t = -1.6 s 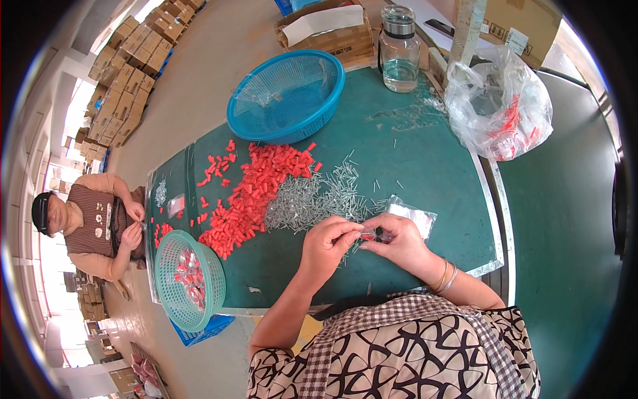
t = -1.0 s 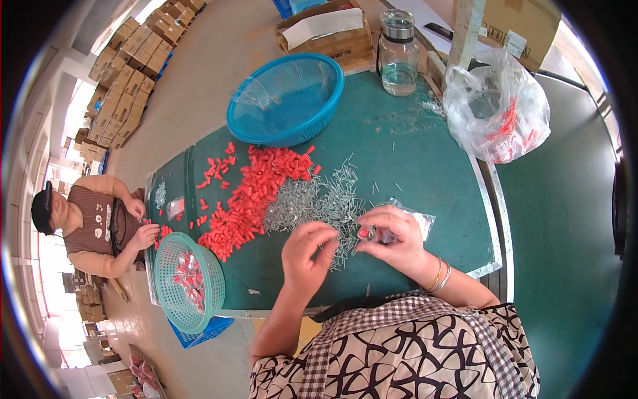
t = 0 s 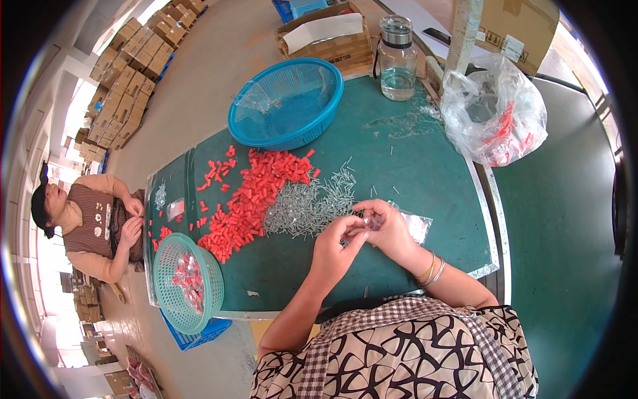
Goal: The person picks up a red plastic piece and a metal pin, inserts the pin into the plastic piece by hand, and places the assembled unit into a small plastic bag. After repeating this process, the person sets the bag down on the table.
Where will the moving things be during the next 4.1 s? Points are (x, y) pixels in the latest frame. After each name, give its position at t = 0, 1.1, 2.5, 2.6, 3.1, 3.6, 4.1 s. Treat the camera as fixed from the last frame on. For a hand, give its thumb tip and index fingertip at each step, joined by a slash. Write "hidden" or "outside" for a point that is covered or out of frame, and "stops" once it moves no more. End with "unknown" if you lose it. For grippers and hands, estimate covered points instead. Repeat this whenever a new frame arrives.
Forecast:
small clear plastic bag: (367, 225) (356, 242) (338, 238) (304, 242) hidden hidden hidden
small clear plastic bag: hidden hidden hidden hidden (387, 233) (375, 245) (353, 240)
left hand: (365, 236)/(361, 224) (353, 234)/(353, 230) (328, 235)/(328, 233) (288, 240)/(287, 237) (282, 250)/(279, 242) (368, 242)/(367, 240) (346, 232)/(346, 231)
right hand: (356, 232)/(356, 209) (363, 236)/(363, 233) (377, 225)/(378, 226) (385, 218)/(383, 222) (387, 204)/(356, 219) (374, 227)/(359, 230) (361, 250)/(358, 232)

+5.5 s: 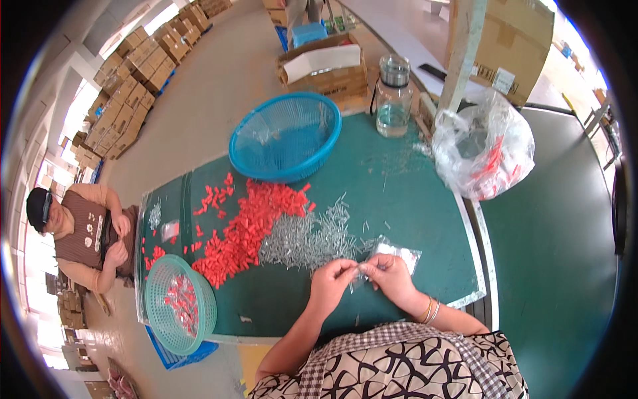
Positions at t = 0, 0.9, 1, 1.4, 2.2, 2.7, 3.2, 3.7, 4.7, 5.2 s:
small clear plastic bag: (359, 276) (360, 277) (361, 277) (362, 273) (361, 272) (358, 268) (359, 263) (353, 277) (365, 278) (364, 278)
left hand: (354, 269)/(356, 267) (357, 273)/(356, 270) (358, 273)/(358, 271) (355, 268)/(357, 267) (359, 275)/(356, 268) (348, 270)/(347, 268) (350, 267)/(349, 265) (351, 276)/(349, 275) (329, 260)/(325, 250) (315, 252)/(317, 249)
right hand: (361, 266)/(363, 275) (365, 273)/(363, 274) (365, 273)/(365, 274) (368, 268)/(365, 273) (367, 272)/(368, 271) (367, 272)/(371, 272) (365, 271)/(367, 271) (357, 290)/(352, 268) (358, 292)/(358, 274) (358, 291)/(359, 274)

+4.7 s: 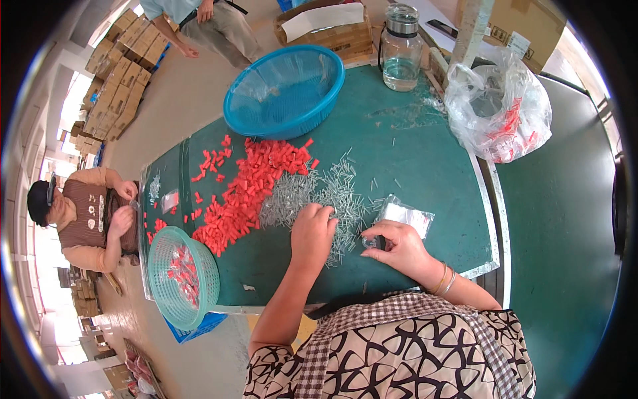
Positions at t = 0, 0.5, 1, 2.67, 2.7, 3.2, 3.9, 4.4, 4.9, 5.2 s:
few metal pins: hidden (324, 214) (323, 212) (351, 224) (355, 228) hidden hidden hidden hidden hidden
few red plastic pieces: hidden hidden hidden hidden hidden hidden (296, 168) (295, 166) (332, 200) (371, 228)
left hand: (335, 221)/(330, 210) (319, 213)/(321, 210) (322, 215)/(322, 209) (345, 223)/(348, 219) (347, 226)/(350, 222) (351, 234)/(351, 227) (291, 173)/(289, 164) (297, 171)/(294, 168) (333, 200)/(331, 193) (366, 234)/(368, 226)
right hand: (365, 257)/(366, 236) (366, 255)/(366, 236) (366, 255)/(366, 236) (364, 251)/(364, 231) (363, 250)/(364, 231) (364, 252)/(364, 230) (368, 258)/(365, 236) (369, 252)/(367, 232) (369, 246)/(369, 225) (368, 245)/(368, 223)

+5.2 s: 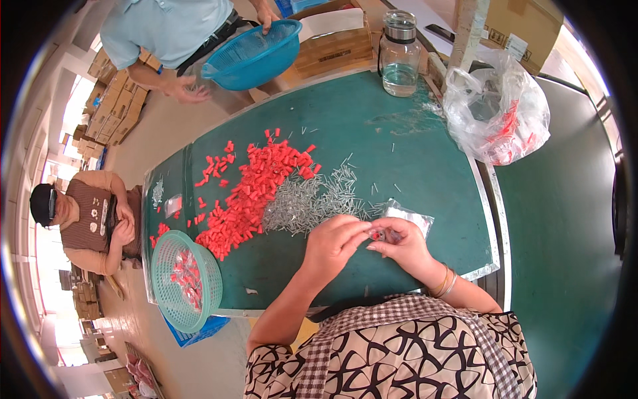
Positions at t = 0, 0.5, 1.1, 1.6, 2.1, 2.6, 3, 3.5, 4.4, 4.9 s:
small clear plastic bag: (381, 235) (386, 234) (382, 230) (366, 233) (365, 240) (366, 240) (366, 243) (365, 243) (372, 245) (320, 243)
left hand: (367, 237)/(369, 229) (374, 242)/(374, 235) (366, 241)/(370, 233) (355, 244)/(362, 236) (357, 243)/(359, 235) (357, 242)/(357, 239) (359, 243)/(357, 241) (354, 243)/(354, 242) (367, 243)/(366, 240) (305, 245)/(305, 245)
right hand: (370, 249)/(369, 227) (367, 245)/(370, 209) (367, 238)/(367, 206) (367, 243)/(364, 228) (368, 244)/(371, 242) (371, 241)/(372, 239) (371, 244)/(371, 241) (377, 242)/(378, 240) (374, 241)/(376, 241) (379, 232)/(377, 233)

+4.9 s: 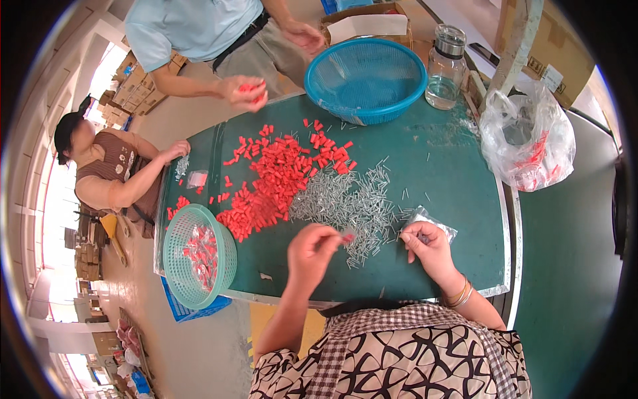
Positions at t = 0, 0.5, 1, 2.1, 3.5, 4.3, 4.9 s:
small clear plastic bag: hidden (416, 238) (411, 239) (401, 239) (395, 243) (392, 240) (391, 237)
left hand: (332, 238)/(332, 238) (238, 243)/(231, 236) (399, 240)/(399, 236) (392, 240)/(393, 241) (391, 240)/(392, 235) (386, 241)/(385, 241) (387, 236)/(386, 237)
right hand: (405, 236)/(403, 237) (410, 235)/(398, 212) (411, 233)/(399, 210) (408, 236)/(402, 234) (397, 242)/(396, 243) stops

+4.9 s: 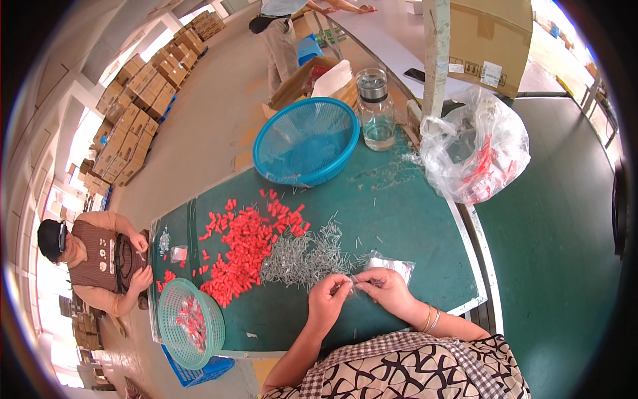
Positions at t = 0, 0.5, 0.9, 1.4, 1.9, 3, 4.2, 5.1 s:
small clear plastic bag: (353, 283) (358, 284) (356, 285) (356, 286) (356, 282) (356, 278) (359, 290) (363, 291)
left hand: (349, 283)/(349, 283) (350, 283)/(349, 280) (348, 283)/(348, 282) (348, 284)/(347, 281) (352, 288)/(349, 284) (352, 282)/(347, 273) (340, 304)/(336, 298) (342, 300)/(339, 299)
right hand: (359, 286)/(358, 283) (360, 281)/(362, 288) (363, 282)/(359, 287) (362, 287)/(361, 291) (362, 288)/(358, 284) (361, 287)/(367, 289) (357, 303)/(354, 282) (360, 304)/(356, 284)

